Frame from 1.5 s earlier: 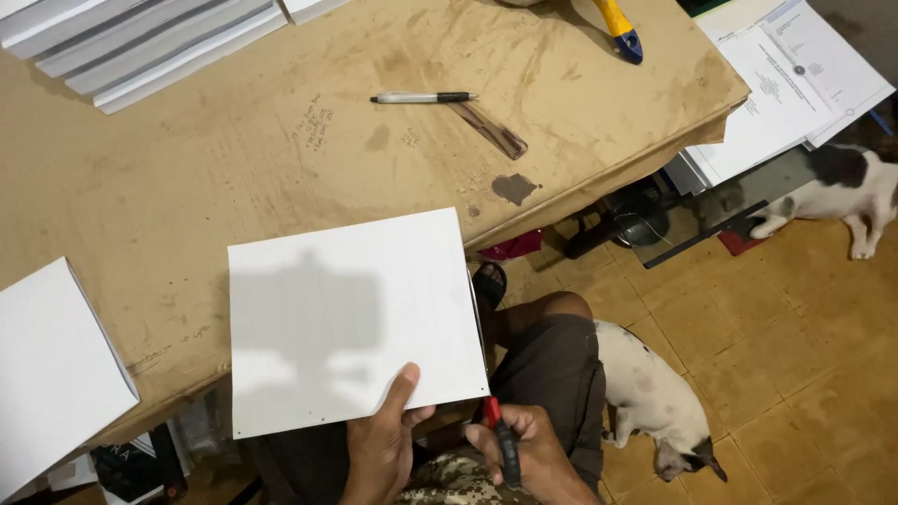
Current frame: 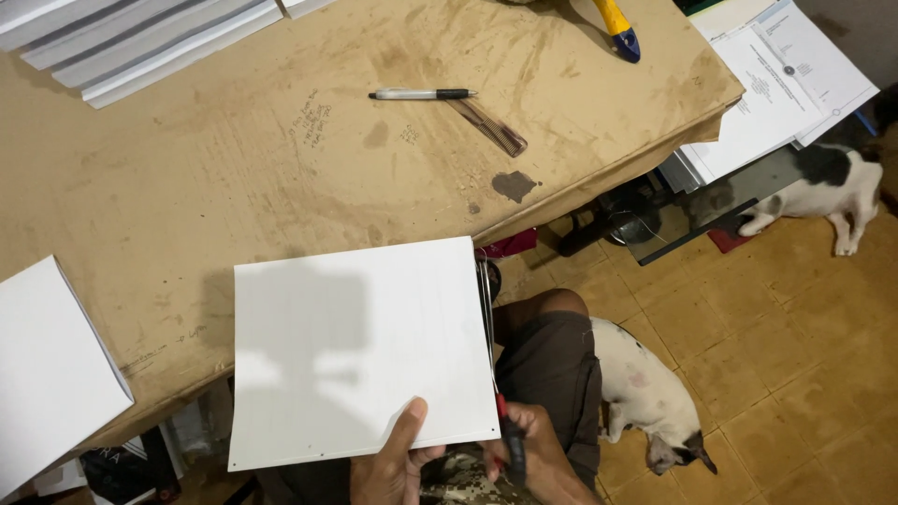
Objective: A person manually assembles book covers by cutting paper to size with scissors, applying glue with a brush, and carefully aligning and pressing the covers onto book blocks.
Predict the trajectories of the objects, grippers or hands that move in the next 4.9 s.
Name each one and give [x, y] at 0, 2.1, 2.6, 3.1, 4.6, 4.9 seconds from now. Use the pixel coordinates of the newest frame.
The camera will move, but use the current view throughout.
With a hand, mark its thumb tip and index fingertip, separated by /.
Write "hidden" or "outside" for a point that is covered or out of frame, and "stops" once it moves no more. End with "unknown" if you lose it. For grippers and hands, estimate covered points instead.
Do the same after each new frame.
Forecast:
white paper book block: [362, 352] [335, 234] [288, 243] [183, 378] stops
folded white paper sheet: hidden [15, 383] outside outside [265, 209] [264, 211]
red and black scissors: [501, 405] [562, 83] stops
left hand: [422, 403]/[371, 375] [54, 464]/[20, 386] outside outside [236, 366]/[209, 354] [233, 367]/[213, 355]
right hand: [477, 427]/[484, 439] [473, 224]/[484, 200] [407, 288]/[398, 260] [328, 339]/[338, 276] [370, 213]/[379, 206] [371, 213]/[388, 210]

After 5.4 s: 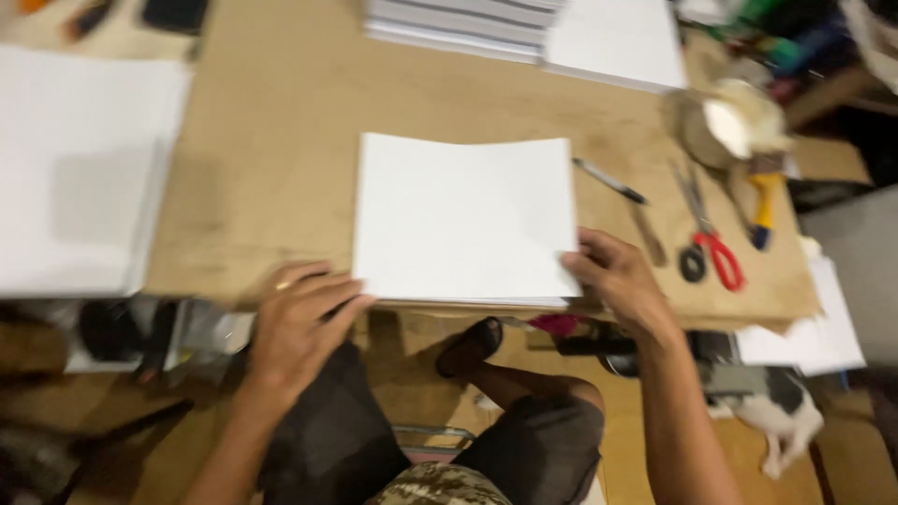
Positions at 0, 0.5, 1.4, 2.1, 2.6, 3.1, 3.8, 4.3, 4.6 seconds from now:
white paper book block: [498, 300] [498, 300] [481, 227] [475, 206] [464, 203] stops
left hand: [368, 298]/[361, 288] [366, 308]/[364, 289] [368, 306]/[363, 290] [371, 278]/[370, 273] [527, 298]/[530, 295] [363, 281]/[368, 280] [357, 280]/[365, 276] [383, 290]/[372, 272] [441, 291]/[442, 274]
right hand: [560, 259]/[565, 233] [559, 269]/[564, 248] [564, 306]/[562, 297] [562, 297]/[560, 296] [551, 301]/[544, 288] [561, 297]/[547, 292] [534, 312]/[513, 296] [615, 289]/[609, 287] [639, 234]/[664, 215]

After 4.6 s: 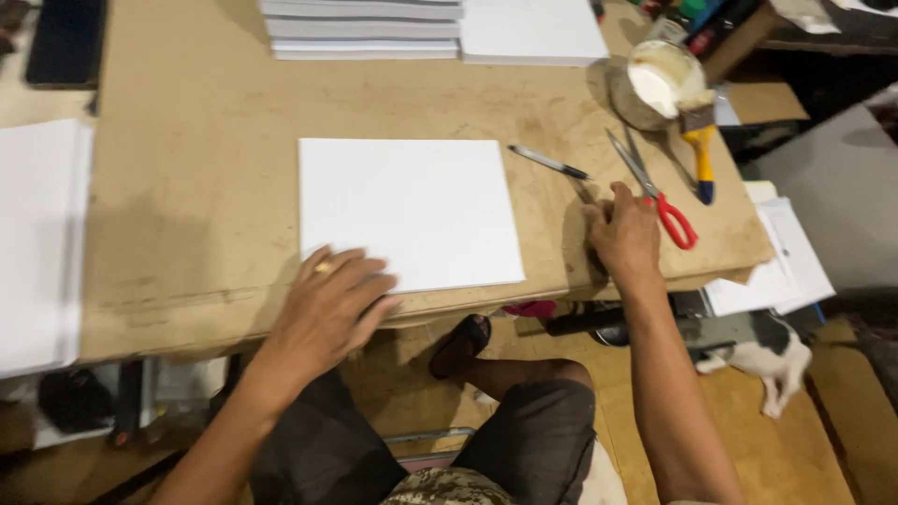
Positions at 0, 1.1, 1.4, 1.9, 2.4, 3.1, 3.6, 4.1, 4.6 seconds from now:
white paper book block: [408, 213] [408, 213] [408, 213] [408, 213] [408, 213] [408, 213] [408, 213] [414, 220] [403, 239]
folded white paper sheet: [408, 213] [408, 213] [408, 213] [408, 213] [408, 213] [408, 213] [408, 213] [415, 220] [403, 239]
red and black scissors: [652, 194] [652, 194] [652, 194] [652, 194] [652, 194] [652, 194] [652, 194] [652, 194] [664, 225]
flat brown folding stick: [589, 201] [352, 276] [518, 281] [304, 296] [477, 281] [615, 206] stops
left hand: [393, 303]/[392, 286] [309, 311]/[310, 227] [309, 314]/[312, 230] [294, 334]/[310, 229] [312, 315]/[313, 228] [340, 311]/[343, 306] [333, 313]/[334, 305] [416, 196]/[403, 173] [450, 179]/[435, 162]
right hand: [591, 211]/[612, 188] [377, 332]/[357, 275] [515, 305]/[519, 276] [315, 346]/[302, 295] [471, 326]/[472, 280] [539, 243]/[541, 223] [488, 305]/[474, 295] [664, 237]/[667, 226] [660, 252]/[670, 246]

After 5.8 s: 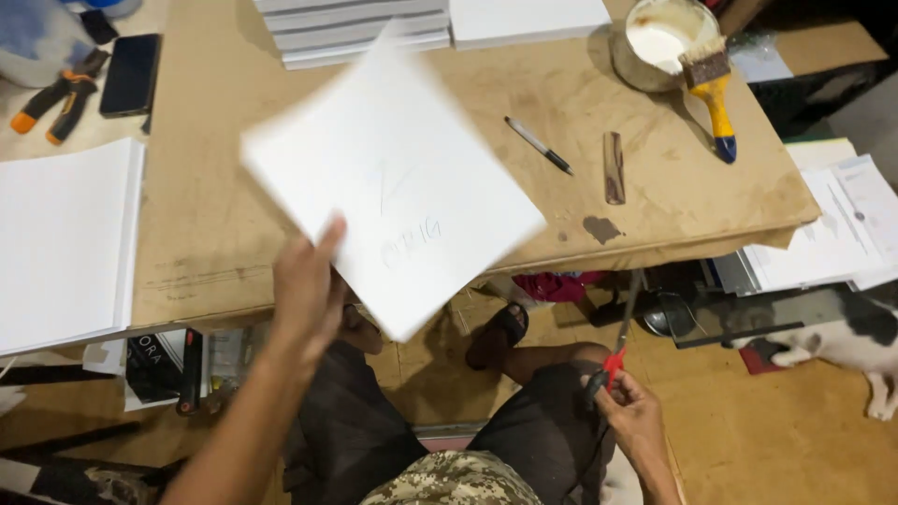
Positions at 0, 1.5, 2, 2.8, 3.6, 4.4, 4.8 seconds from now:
white paper book block: [391, 189] [438, 250] [451, 246] [452, 247] [451, 251] [451, 253] [446, 298]
red and black scissors: [615, 359] [562, 407] [549, 430] [527, 406] [519, 417] [534, 454] [528, 419]
left hand: [341, 219]/[350, 216] [372, 307]/[378, 308] [513, 335]/[500, 314] [520, 342]/[507, 326] [506, 342]/[508, 345] [476, 323]/[439, 288] [472, 370]/[439, 335]
right hand: [587, 382]/[591, 378] [538, 428]/[541, 433] [529, 457]/[531, 469] [517, 434]/[511, 464] [498, 441]/[506, 459] [527, 484]/[530, 498] [506, 435]/[515, 464]

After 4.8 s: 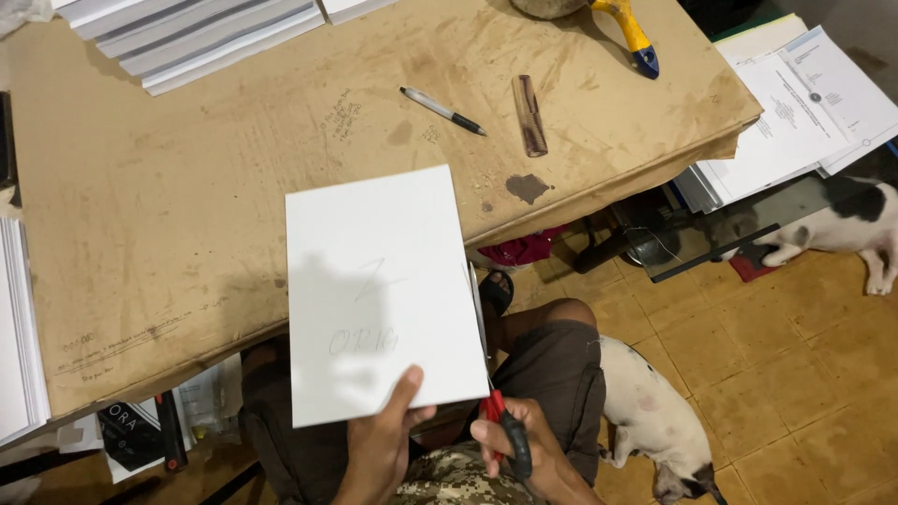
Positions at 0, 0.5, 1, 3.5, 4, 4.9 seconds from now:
white paper book block: [383, 296] [382, 306] [381, 306] [336, 343] [294, 254] [348, 264]
red and black scissors: [492, 400] [491, 407] [495, 422] [507, 369] [507, 385] [479, 397]
left hand: [415, 369]/[383, 336] [414, 379]/[380, 350] [413, 378]/[380, 351] [250, 398]/[268, 372] [371, 322]/[350, 348] [450, 327]/[442, 329]
right hand: [471, 423]/[486, 449] [465, 426]/[455, 419] [477, 447]/[490, 464] [487, 388]/[499, 428] [485, 409]/[504, 434] [467, 425]/[470, 456]

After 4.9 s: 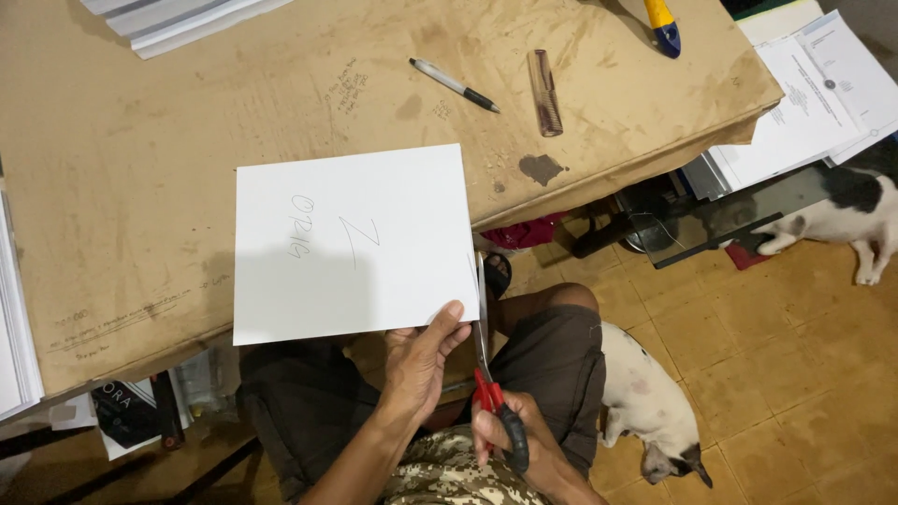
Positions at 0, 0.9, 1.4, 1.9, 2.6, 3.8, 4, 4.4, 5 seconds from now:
white paper book block: [354, 244] [356, 245] [355, 243] [361, 252] [371, 283] [371, 315] [370, 314] [370, 326] [371, 338]
left hand: [458, 311]/[450, 313] [459, 310]/[450, 306] [459, 307]/[447, 296] [419, 309]/[400, 294] [426, 340]/[400, 313] [430, 372]/[382, 345] [431, 373]/[388, 343] [430, 389]/[389, 362] [429, 404]/[377, 367]
right hand: [474, 410]/[476, 440] [467, 403]/[479, 425] [463, 408]/[485, 433] [468, 404]/[482, 424] [467, 403]/[482, 421] [470, 407]/[461, 389] [471, 407]/[462, 387] [471, 405]/[465, 392] [466, 401]/[470, 410]

